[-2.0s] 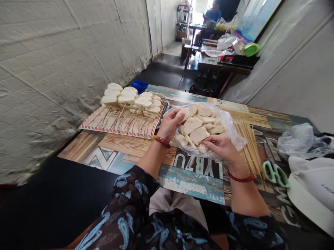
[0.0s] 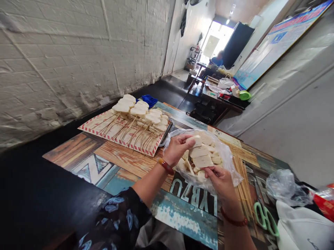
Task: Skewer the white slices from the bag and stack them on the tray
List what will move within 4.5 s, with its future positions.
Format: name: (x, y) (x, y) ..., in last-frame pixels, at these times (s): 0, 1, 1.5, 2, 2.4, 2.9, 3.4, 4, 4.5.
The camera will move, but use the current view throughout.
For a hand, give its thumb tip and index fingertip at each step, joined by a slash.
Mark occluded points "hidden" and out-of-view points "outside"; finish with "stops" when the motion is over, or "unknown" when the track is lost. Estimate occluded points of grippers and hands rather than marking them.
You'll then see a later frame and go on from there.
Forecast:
wooden skewer with two white slices: (201, 158) (199, 156) (200, 157) (200, 159) (199, 158) (199, 158) (202, 159) (193, 153) (196, 155)
white slice: (195, 142) (192, 141) (193, 141) (194, 143) (193, 142) (196, 142) (198, 143) (187, 139) (190, 140)
right hand: (205, 168)/(204, 175) (202, 172)/(199, 171) (204, 170)/(203, 174) (202, 170)/(201, 172) (201, 168)/(200, 173) (202, 167)/(201, 173) (203, 167)/(203, 173) (199, 171)/(197, 174) (199, 169)/(197, 173)

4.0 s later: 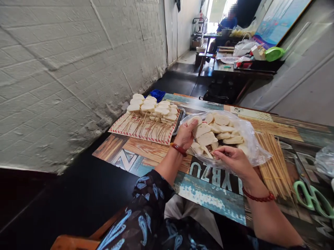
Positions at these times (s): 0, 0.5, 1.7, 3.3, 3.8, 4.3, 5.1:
wooden skewer with two white slices: (205, 135) (207, 137) (207, 135) (132, 108) (139, 101) stops
white slice: (196, 122) (197, 123) (203, 125) (135, 100) (142, 92) stops
left hand: (200, 119)/(201, 120) (206, 121)/(205, 122) (208, 124)/(209, 124) unknown
right hand: (214, 152)/(213, 155) (214, 151)/(213, 155) (212, 149)/(211, 152) (125, 115)/(127, 119) (173, 126)/(170, 124) unknown

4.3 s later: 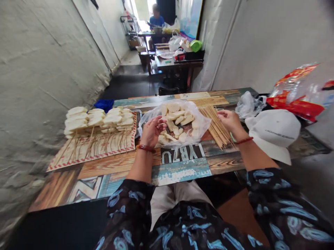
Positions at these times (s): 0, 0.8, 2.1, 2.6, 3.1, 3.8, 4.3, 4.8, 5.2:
wooden skewer: hidden (229, 123) (205, 125) (203, 121) (202, 117) (190, 116) (185, 135) (184, 142) (183, 142)
white oval slice: hidden hidden hidden (184, 116) (185, 117) (171, 121) (161, 117) stops
left hand: (160, 117)/(161, 118) (157, 117)/(159, 118) (187, 134)/(190, 131) (188, 123)/(189, 121) (184, 122)/(180, 121) (171, 120)/(168, 119) (162, 118)/(158, 115) (160, 118)/(160, 115) (159, 118)/(160, 116)

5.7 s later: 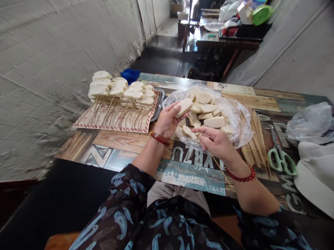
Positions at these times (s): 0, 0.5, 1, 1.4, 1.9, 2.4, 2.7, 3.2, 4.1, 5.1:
wooden skewer: (203, 143) (204, 143) (204, 142) (205, 140) (206, 140) (207, 142) (207, 143) (208, 145) (243, 129) (251, 125)
white oval slice: (183, 108) (184, 108) (185, 109) (189, 110) (185, 110) (191, 116) (197, 119) (199, 121) (248, 97) (257, 95)
white oval slice: hidden hidden hidden hidden hidden hidden hidden hidden (185, 117) (206, 112)
left hand: (182, 105)/(183, 102) (182, 106)/(184, 102) (186, 108)/(185, 103) (190, 110)/(189, 105) (185, 106)/(189, 104) (192, 116)/(197, 108) (193, 117)/(199, 110) (197, 120)/(202, 115) (195, 119)/(195, 115) (205, 112)/(197, 108)
right hand: (199, 138)/(190, 133) (199, 138)/(191, 133) (200, 137)/(192, 132) (200, 135)/(192, 130) (200, 134)/(193, 131) (202, 133)/(198, 134) (202, 134)/(197, 134) (202, 133)/(200, 139) (246, 108)/(238, 111) (256, 106)/(242, 108)

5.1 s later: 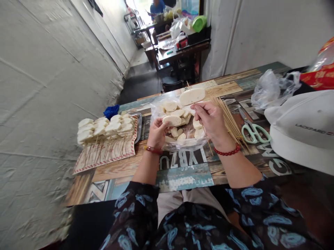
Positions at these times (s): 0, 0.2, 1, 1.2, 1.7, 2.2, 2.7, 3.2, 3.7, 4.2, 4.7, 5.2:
wooden skewer: (200, 119) (194, 127) (181, 144) stops
white oval slice: (192, 97) (180, 109) (166, 132) (166, 132) (167, 131) (167, 131) (167, 132) (167, 131) (169, 130) (172, 130) (175, 131) (176, 132)
white oval slice: (172, 121) (163, 120) (150, 122) (151, 122) (151, 122) (151, 123) (152, 124) (155, 124) (153, 125) (148, 127) (150, 128) (152, 129)
left hand: (169, 121)/(164, 120) (163, 124)/(158, 119) (148, 122)/(148, 122) (149, 122)/(149, 120) (149, 123)/(150, 119) (149, 123)/(151, 119) (151, 124)/(153, 120) (154, 125)/(156, 119) (149, 124)/(155, 119) (143, 126)/(150, 120) (147, 127)/(151, 121) (149, 127)/(153, 121)
right hand: (193, 105)/(190, 109) (184, 115)/(182, 118) (171, 139)/(171, 141) (171, 139)/(171, 140) (171, 138)/(171, 140) (172, 138)/(171, 140) (172, 138)/(172, 140) (172, 137)/(172, 138) (173, 136)/(174, 139) (174, 137)/(174, 141) (174, 137)/(177, 142) (175, 138)/(179, 145)

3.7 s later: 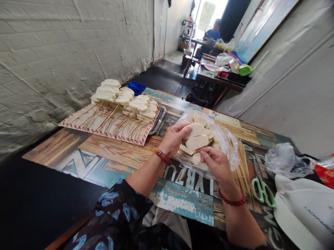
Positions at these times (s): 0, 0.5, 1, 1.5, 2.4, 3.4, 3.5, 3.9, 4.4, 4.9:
wooden skewer: (206, 162) (206, 162) (207, 161) (206, 163) (207, 167) (204, 155) (211, 152) (242, 148) (238, 145) (221, 158)
white oval slice: (197, 142) (201, 145) (204, 147) (205, 149) (204, 152) (199, 142) (206, 139) (248, 131) (243, 132) (216, 143)
white oval slice: (193, 131) (195, 132) (197, 134) (199, 137) (199, 137) (198, 131) (202, 127) (253, 120) (249, 120) (212, 129)
white slice: hidden hidden hidden hidden hidden hidden hidden hidden (203, 139) (192, 124)
left hand: (194, 128)/(195, 125) (195, 129)/(198, 126) (198, 132)/(199, 127) (200, 134)/(202, 129) (201, 135)/(202, 132) (197, 126)/(195, 124) (196, 123)/(195, 121) (206, 140)/(206, 139) (203, 142)/(201, 140) (197, 122)/(193, 119)
right hand: (201, 152)/(197, 153) (201, 153)/(197, 155) (202, 153)/(199, 159) (202, 154)/(201, 162) (200, 154)/(204, 149) (200, 148)/(200, 155) (208, 145)/(207, 151) (245, 137)/(237, 141) (241, 136)/(234, 143) (218, 149)/(213, 155)

